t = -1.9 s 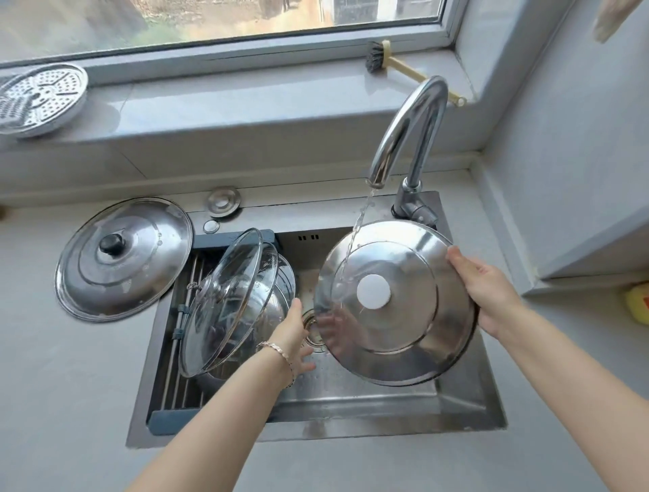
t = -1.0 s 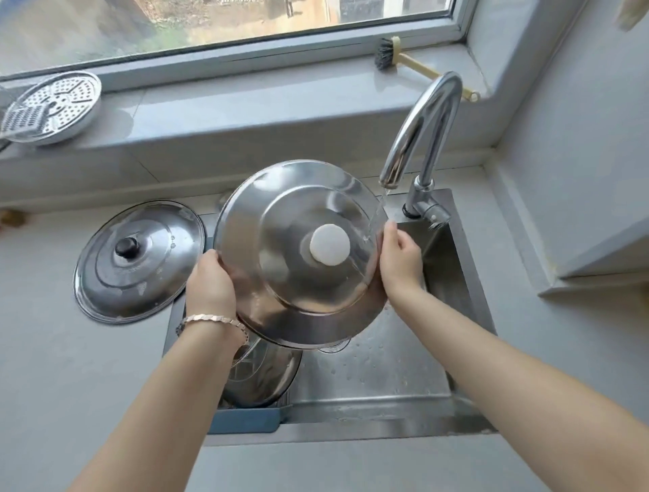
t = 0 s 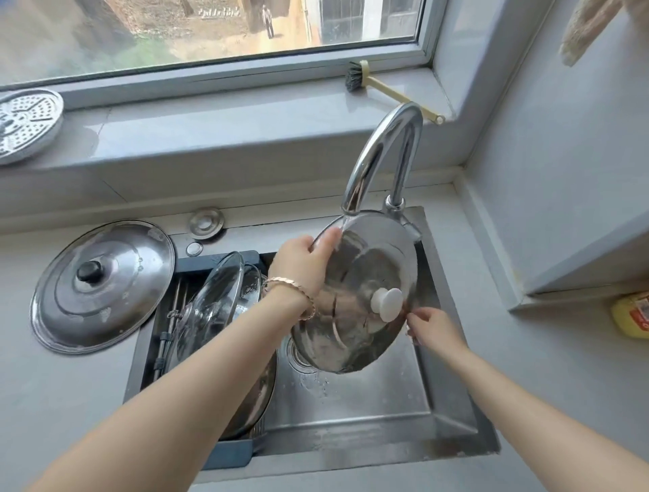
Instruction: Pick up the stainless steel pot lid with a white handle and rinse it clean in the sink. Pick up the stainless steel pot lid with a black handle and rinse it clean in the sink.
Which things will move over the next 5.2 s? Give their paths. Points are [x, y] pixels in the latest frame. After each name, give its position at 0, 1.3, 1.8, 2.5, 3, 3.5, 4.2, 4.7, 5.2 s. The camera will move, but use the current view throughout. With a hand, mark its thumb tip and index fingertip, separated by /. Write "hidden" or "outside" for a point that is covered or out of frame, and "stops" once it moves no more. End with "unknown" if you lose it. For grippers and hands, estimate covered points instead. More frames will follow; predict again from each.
steel pot lid with white knob: [357, 292] [265, 377] [210, 370] [122, 391] [94, 403] [168, 357] stops
steel pot lid with black knob: [102, 287] [102, 287] [102, 287] [102, 287] [102, 287] [99, 287] [122, 269] [330, 336] [319, 334]
left hand: [334, 223]/[316, 262] [288, 253]/[267, 307] [140, 375]/[151, 385] [72, 404]/[74, 404] [79, 343]/[92, 335] [103, 281]/[105, 259] [102, 236]/[106, 211] [202, 275]/[206, 296] [210, 290]/[213, 306]
right hand: [410, 314]/[403, 322] [322, 329]/[324, 323] [261, 317]/[261, 302] [128, 377]/[144, 356] [106, 332]/[127, 324] [172, 253]/[171, 260] [219, 196]/[196, 224] [433, 297]/[403, 308] [425, 275]/[428, 302]

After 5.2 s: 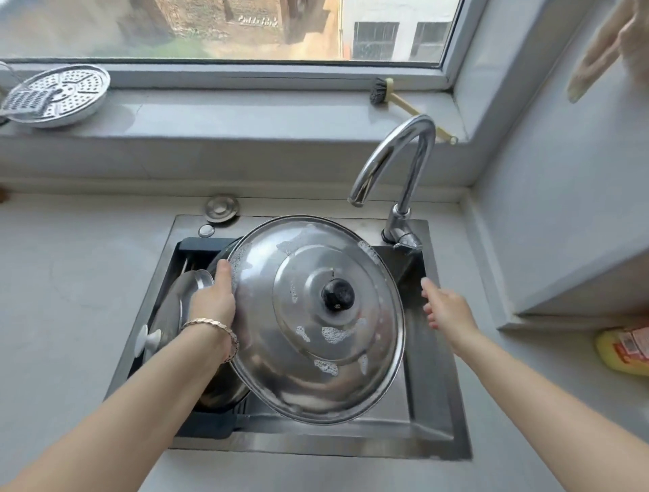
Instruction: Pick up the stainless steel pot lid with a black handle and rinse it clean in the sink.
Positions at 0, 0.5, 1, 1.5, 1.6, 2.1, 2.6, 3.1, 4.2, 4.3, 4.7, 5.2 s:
steel pot lid with black knob: [314, 319] [319, 302] [318, 301] [321, 303] [322, 310] [325, 314] [324, 318] [325, 311] [324, 305] [331, 314] [334, 312] [287, 284]
left hand: [222, 259]/[221, 278] [232, 239]/[241, 267] [232, 241]/[244, 276] [237, 241]/[259, 272] [243, 241]/[261, 268] [246, 241]/[268, 281] [257, 240]/[280, 273] [276, 232]/[272, 273] [248, 237]/[277, 269] [260, 236]/[286, 274] [261, 237]/[286, 275] [198, 243]/[212, 264]
right hand: [422, 279]/[421, 306] [392, 243]/[389, 260] [407, 250]/[405, 264] [326, 243]/[338, 240] [278, 264]/[296, 235] [290, 236]/[303, 218] [270, 258]/[278, 236] [325, 231]/[322, 253] [279, 257]/[276, 232] [285, 235]/[284, 218] [288, 232]/[291, 216] [345, 289]/[346, 270]

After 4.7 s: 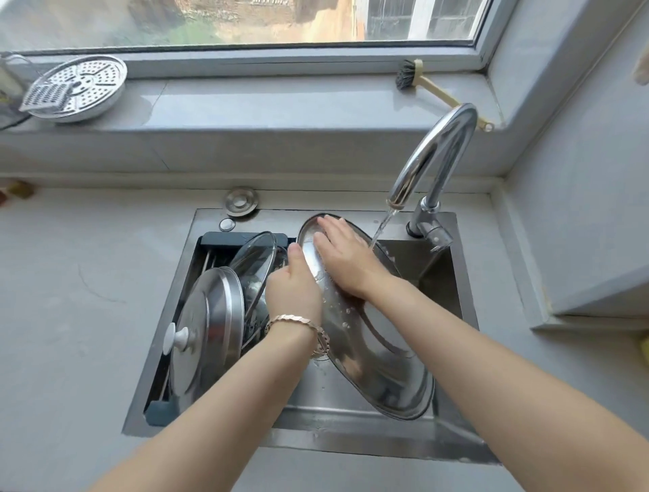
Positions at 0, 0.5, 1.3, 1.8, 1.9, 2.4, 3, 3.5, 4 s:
steel pot lid with black knob: [365, 317] [314, 285] [316, 290] [385, 301] [391, 305] [392, 325] [357, 285] [426, 331] [342, 305]
left hand: [289, 239]/[316, 278] [225, 245]/[238, 265] [235, 252]/[259, 269] [271, 278]/[279, 286] [275, 276]/[285, 289] [298, 274]/[305, 287] [328, 241]/[330, 251] [361, 302]/[350, 296] [283, 295]/[285, 320]
right hand: [315, 231]/[317, 213] [374, 290]/[374, 268] [353, 303]/[359, 277] [474, 290]/[466, 294] [483, 290]/[475, 296] [477, 336]/[460, 342] [353, 349]/[361, 278] [423, 272]/[421, 272] [380, 285]/[395, 266]

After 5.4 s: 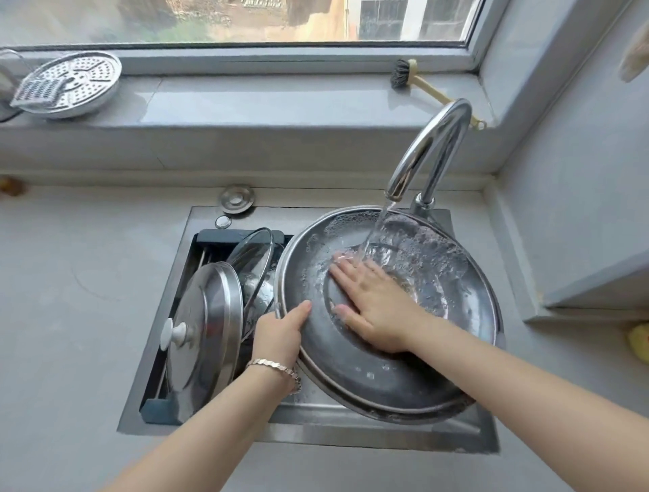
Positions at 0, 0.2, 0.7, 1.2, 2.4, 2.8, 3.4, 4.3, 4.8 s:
steel pot lid with black knob: [388, 312] [386, 305] [382, 314] [340, 298] [337, 283] [400, 331] [382, 317] [421, 322] [354, 284]
left hand: [312, 303]/[315, 309] [310, 302]/[314, 305] [307, 303]/[313, 307] [286, 282]/[277, 293] [283, 275]/[272, 283] [321, 326]/[318, 346] [301, 298]/[300, 300] [356, 251]/[358, 277] [248, 246]/[261, 265]
right hand: [334, 301]/[330, 255] [316, 264]/[318, 225] [340, 248]/[354, 216] [384, 270]/[403, 248] [400, 270]/[408, 277] [467, 287]/[472, 295] [452, 310]/[457, 313] [462, 281]/[460, 285] [445, 286]/[415, 291]

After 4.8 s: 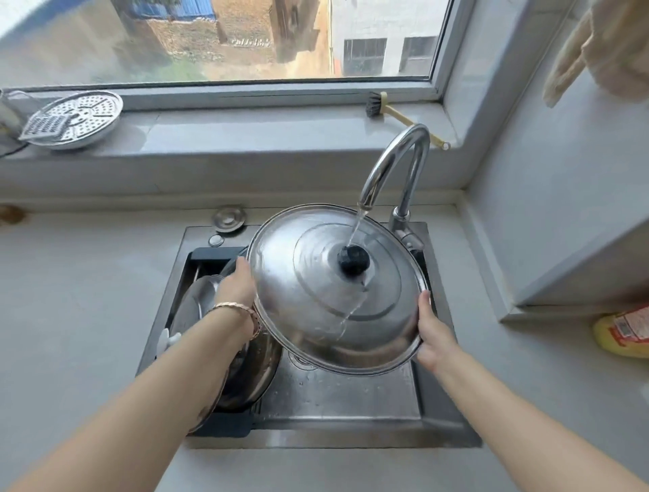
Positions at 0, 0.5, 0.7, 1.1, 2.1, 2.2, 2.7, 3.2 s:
steel pot lid with black knob: [337, 288] [295, 289] [334, 302] [363, 283] [369, 305] [374, 313] [129, 223] [130, 283]
left hand: [239, 255]/[250, 275] [243, 216]/[245, 249] [301, 241]/[298, 254] [339, 238]/[330, 246] [261, 276]/[268, 282] [243, 285]/[249, 291] [110, 304]/[119, 300] [96, 347]/[104, 351]
right hand: [419, 287]/[394, 294] [376, 304]/[371, 307] [397, 285]/[401, 279] [399, 253]/[396, 242] [377, 257]/[361, 248] [373, 259]/[352, 247] [158, 182]/[127, 181] [134, 267]/[156, 285]

